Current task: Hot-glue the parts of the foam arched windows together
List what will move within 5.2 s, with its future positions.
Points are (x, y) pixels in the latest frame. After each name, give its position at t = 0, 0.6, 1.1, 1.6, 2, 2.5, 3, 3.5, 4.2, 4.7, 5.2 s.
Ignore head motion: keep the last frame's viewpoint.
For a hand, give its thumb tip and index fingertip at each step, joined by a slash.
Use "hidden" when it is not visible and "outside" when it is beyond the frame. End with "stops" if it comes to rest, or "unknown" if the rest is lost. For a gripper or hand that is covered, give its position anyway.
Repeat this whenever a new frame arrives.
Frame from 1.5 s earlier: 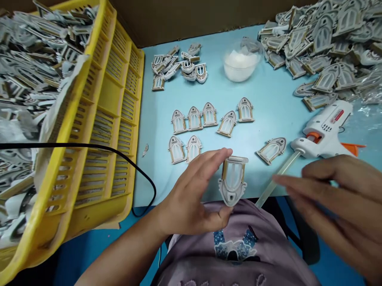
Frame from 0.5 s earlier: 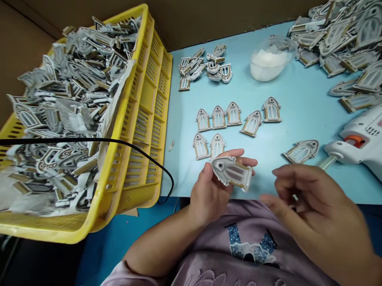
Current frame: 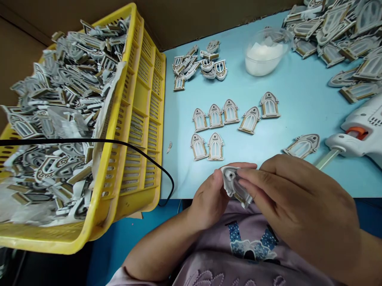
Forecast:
white and gold foam arched window: (237, 186) (243, 195) (242, 191) (246, 192) (239, 187) (238, 182) (236, 177) (236, 178) (248, 193) stops
left hand: (217, 165)/(253, 168) (230, 167)/(261, 191) (224, 160)/(262, 185) (232, 165)/(264, 185) (221, 155)/(263, 178) (221, 154)/(255, 162) (220, 151)/(251, 158) (225, 150)/(254, 166) (235, 163)/(252, 194) (235, 163)/(255, 192) (232, 162)/(261, 188)
right hand: (251, 179)/(244, 180) (255, 185)/(252, 194) (267, 185)/(258, 188) (258, 182)/(257, 190) (284, 178)/(280, 192) (259, 185)/(249, 177) (279, 193)/(279, 205) (277, 205)/(273, 180) (262, 180)/(261, 187) (272, 185)/(276, 202) (263, 181)/(256, 186)

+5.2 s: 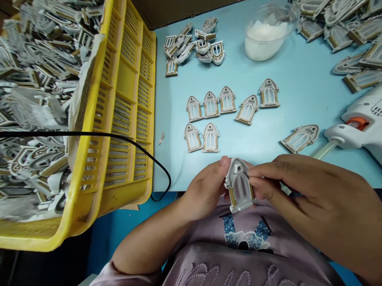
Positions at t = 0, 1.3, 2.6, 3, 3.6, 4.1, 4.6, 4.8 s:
white and gold foam arched window: (240, 185) (225, 172) (224, 165) (226, 157) (266, 147) (267, 146) stops
white and gold foam arched window: (300, 138) (300, 138) (300, 138) (300, 138) (300, 138) (305, 138) (327, 131) (346, 149)
left hand: (226, 153)/(256, 180) (211, 138)/(247, 163) (212, 136)/(248, 157) (210, 129)/(243, 147) (272, 135)/(251, 127) (309, 154)/(285, 139) (308, 150)/(302, 133) (330, 177)/(319, 144)
right hand: (259, 172)/(251, 178) (293, 192)/(297, 195) unknown

